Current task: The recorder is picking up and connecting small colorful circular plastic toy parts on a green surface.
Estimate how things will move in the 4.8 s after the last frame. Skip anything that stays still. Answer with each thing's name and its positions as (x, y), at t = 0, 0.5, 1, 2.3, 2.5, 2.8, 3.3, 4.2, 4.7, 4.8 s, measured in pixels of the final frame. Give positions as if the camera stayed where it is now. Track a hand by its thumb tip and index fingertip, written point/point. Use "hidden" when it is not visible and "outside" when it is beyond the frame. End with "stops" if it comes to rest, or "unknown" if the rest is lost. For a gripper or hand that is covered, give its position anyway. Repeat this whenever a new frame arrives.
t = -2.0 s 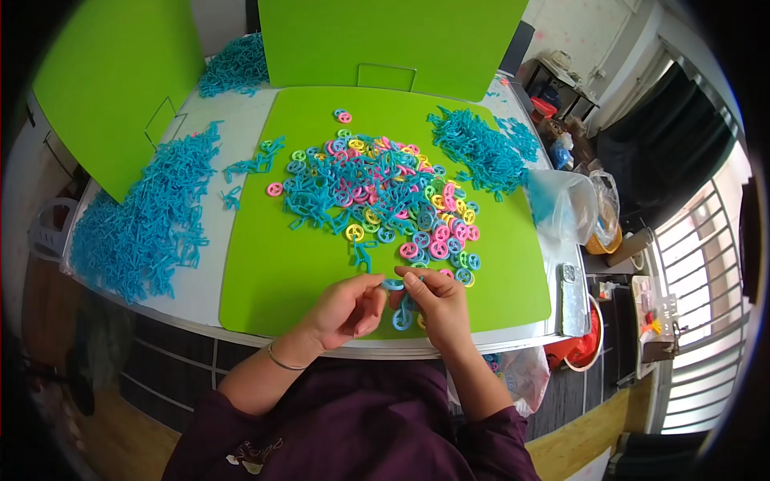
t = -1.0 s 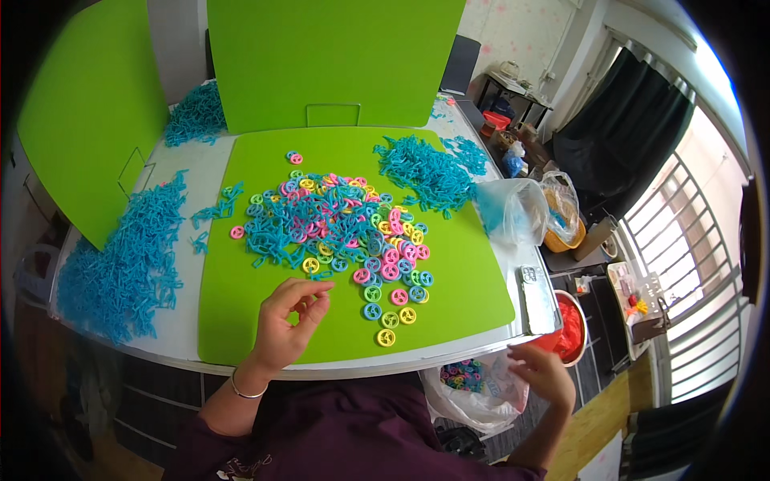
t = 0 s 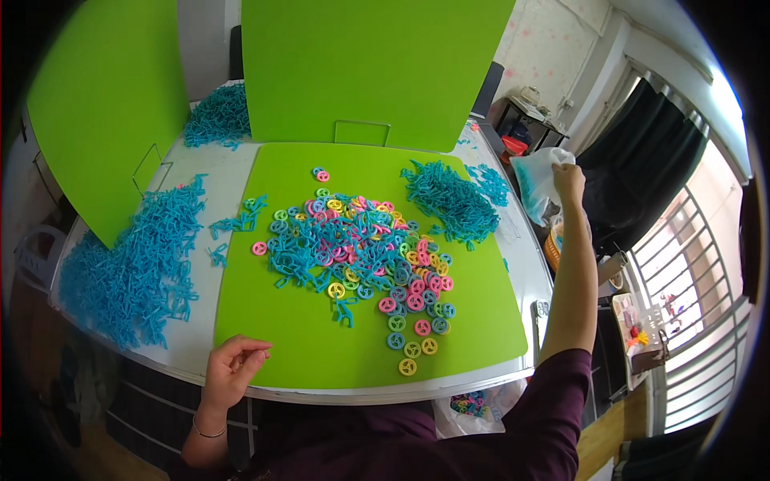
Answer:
clear plastic bag with teal parts: (540, 182) (521, 201) stops
teal toy bicycle frame: hidden hidden hidden hidden hidden hidden hidden (385, 259) (402, 299) (399, 300)
left hand: (264, 358)/(268, 348) (275, 358)/(276, 354) (275, 357)/(277, 354) (264, 364)/(265, 357) (263, 359)/(265, 353) (260, 366)/(263, 359) (271, 397)/(275, 389) (342, 320)/(341, 299) (346, 304)/(348, 291) (363, 302)/(365, 288)
right hand: (552, 164)/(557, 169) (529, 197)/(540, 193) (524, 193)/(534, 190) (513, 316)/(514, 313) (512, 319)/(513, 317) (514, 317)/(515, 314) (426, 293)/(427, 275) (397, 275)/(391, 255) (401, 287)/(395, 283) (400, 286)/(395, 283)

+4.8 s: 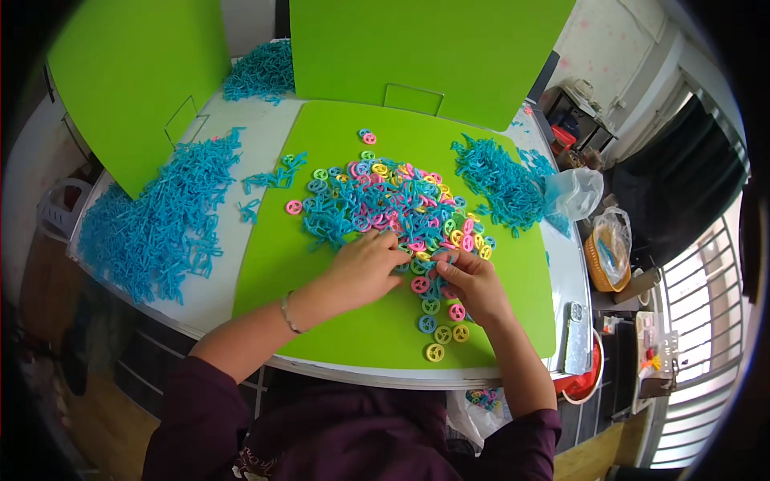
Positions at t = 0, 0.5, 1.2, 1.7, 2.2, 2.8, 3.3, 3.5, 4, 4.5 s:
teal toy bicycle frame: (437, 279) (434, 301) (421, 317) (421, 321) (422, 314) (417, 317) (429, 311) (414, 310) (416, 315) (419, 312)
blue toy wheel: (401, 266) (416, 285) (414, 297) (408, 298) (416, 292) (410, 288) (407, 286) (405, 289) (408, 294) (426, 322)
left hand: (399, 276)/(402, 262) (408, 293)/(413, 280) (396, 297)/(415, 287) (400, 294)/(410, 288) (405, 291)/(415, 279) (401, 286)/(410, 279) (399, 282)/(403, 284) (399, 283)/(403, 284) (400, 286)/(411, 292) (405, 281)/(410, 277)
right hand: (440, 264)/(435, 260) (438, 276)/(432, 274) (426, 295)/(427, 298) (420, 299)/(423, 298) (431, 292)/(436, 283) (419, 300)/(420, 290) (418, 301)/(423, 291) (417, 305)/(420, 297) (419, 298)/(423, 298) (429, 289)/(430, 280)

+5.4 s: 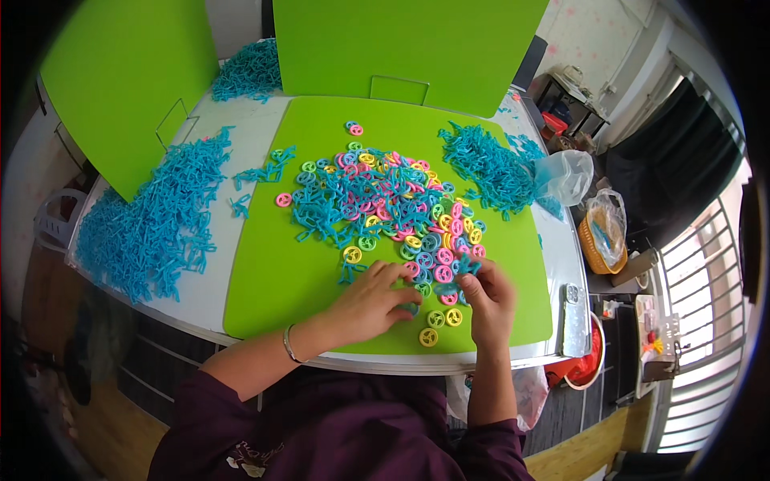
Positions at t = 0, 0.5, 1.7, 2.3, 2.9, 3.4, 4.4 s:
teal toy bicycle frame: (467, 268) (413, 290) (512, 384) hidden hidden hidden hidden
blue toy wheel: (464, 296) (407, 309) hidden hidden hidden hidden hidden
blue toy wheel: (413, 308) (405, 284) hidden hidden hidden hidden hidden
teal toy bicycle frame: (350, 273) hidden (348, 274) (392, 276) (417, 267) (410, 273) (402, 292)
yellow toy wheel: (351, 254) (351, 254) (351, 254) (380, 264) (391, 257) (387, 263) (388, 278)
left hand: (407, 315)/(423, 299) (398, 278)/(408, 268) (351, 288)/(350, 258) (382, 279)/(388, 260) (387, 263)/(388, 258) (382, 258)/(385, 255) (380, 261)/(385, 263)
right hand: (462, 275)/(461, 259) (418, 290)/(411, 280) (514, 391)/(516, 370) (399, 274)/(394, 258) (415, 271)/(411, 263) (411, 275)/(402, 269) (414, 299)/(406, 279)

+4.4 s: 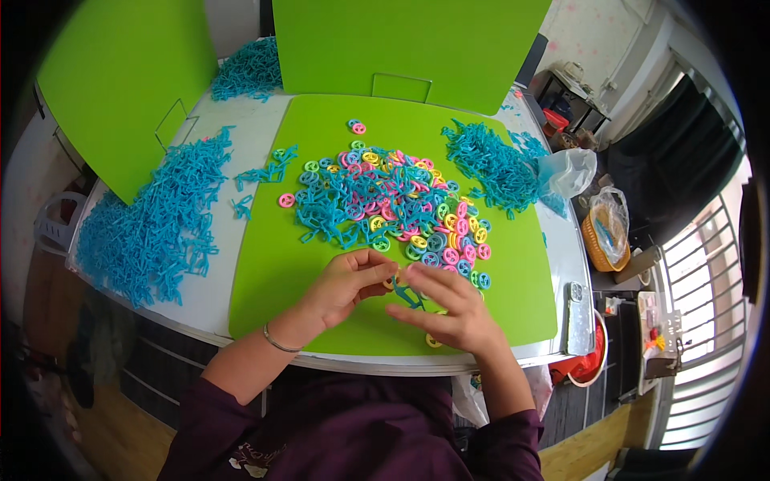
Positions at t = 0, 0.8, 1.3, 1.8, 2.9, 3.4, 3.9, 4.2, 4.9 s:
teal toy bicycle frame: (409, 293) (435, 270) (409, 293) (410, 291) hidden hidden hidden hidden hidden
yellow toy wheel: (395, 279) (424, 283) (396, 303) (404, 300) hidden hidden hidden hidden hidden
yellow toy wheel: hidden (416, 260) (403, 274) (408, 270) hidden hidden hidden hidden hidden
teal toy bicycle frame: hidden hidden hidden hidden (348, 226) (423, 267) (426, 264) (418, 271) (413, 271)
green toy wheel: hidden hidden hidden hidden hidden (379, 239) (375, 254) (404, 258) (403, 264)
left hand: (386, 262)/(391, 264) (408, 256)/(413, 254) (396, 261)/(404, 264) (399, 267)/(406, 267) (356, 238)/(349, 228) (399, 258)/(398, 245) (377, 262)/(379, 245) (390, 260)/(397, 248) (391, 264)/(395, 255)
right hand: (421, 301)/(414, 280) (446, 257)/(442, 249) (414, 282)/(415, 266) (416, 289)/(411, 271) (481, 344)/(484, 311) (427, 271)/(422, 253) (424, 269)/(420, 259) (412, 275)/(412, 266) (414, 277)/(415, 257)

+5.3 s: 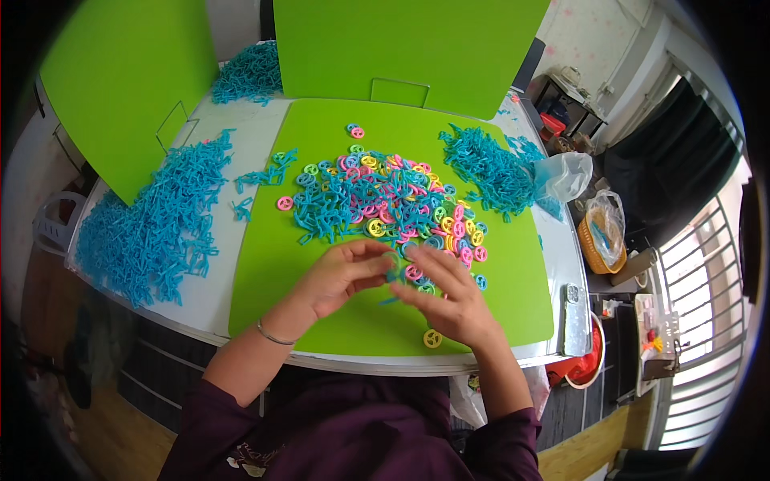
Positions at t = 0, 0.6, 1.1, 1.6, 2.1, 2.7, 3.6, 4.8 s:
teal toy bicycle frame: (395, 281) (447, 288) (415, 299) (418, 304) (419, 300) (411, 283) (412, 304) hidden
green toy wheel: (395, 259) (440, 319) (429, 320) (418, 319) (418, 318) hidden hidden hidden
green toy wheel: hidden (406, 273) (395, 286) (402, 293) (406, 292) (404, 274) (396, 301) hidden
left hand: (385, 256)/(391, 249) (411, 286)/(414, 271) (393, 272)/(399, 275) (398, 277)/(398, 283) (404, 281)/(403, 287) (390, 268)/(401, 263) (391, 288)/(398, 285) (393, 264)/(382, 251)
right hand: (422, 284)/(414, 259) (450, 271)/(445, 262) (409, 292)/(410, 284) (415, 287)/(410, 286) (418, 278)/(416, 278) (420, 279)/(413, 266) (420, 298)/(406, 291) (524, 375)/(521, 349)

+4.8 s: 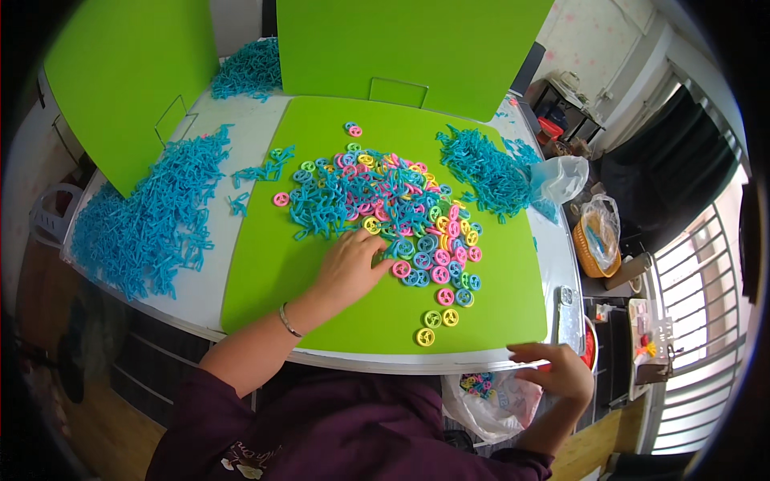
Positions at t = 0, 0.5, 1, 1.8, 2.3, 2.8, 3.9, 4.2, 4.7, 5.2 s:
teal toy bicycle frame: (390, 249) (409, 253) (420, 285) (410, 286) (417, 288) (417, 280) (454, 309) (424, 297) (418, 300) (407, 306)
blue toy wheel: hidden hidden (407, 270) (404, 275) (410, 276) (412, 277) (454, 327) (432, 317) (424, 321) (400, 324)
left hand: (388, 262)/(378, 250) (410, 276)/(418, 260) (404, 274)/(407, 266) (397, 270)/(403, 267) (399, 271)/(407, 267) (399, 277)/(407, 267) (400, 274)/(402, 271) (403, 283)/(409, 280) (393, 284)/(405, 277) (396, 278)/(405, 273)
right hand: (517, 376)/(514, 349) (451, 268)/(447, 251) (423, 290)/(426, 274) (407, 294)/(411, 280) (416, 291)/(414, 277) (418, 287)/(421, 265) (455, 284)/(450, 288) (430, 270)/(429, 280) (422, 273)/(422, 286) (411, 283)/(424, 286)

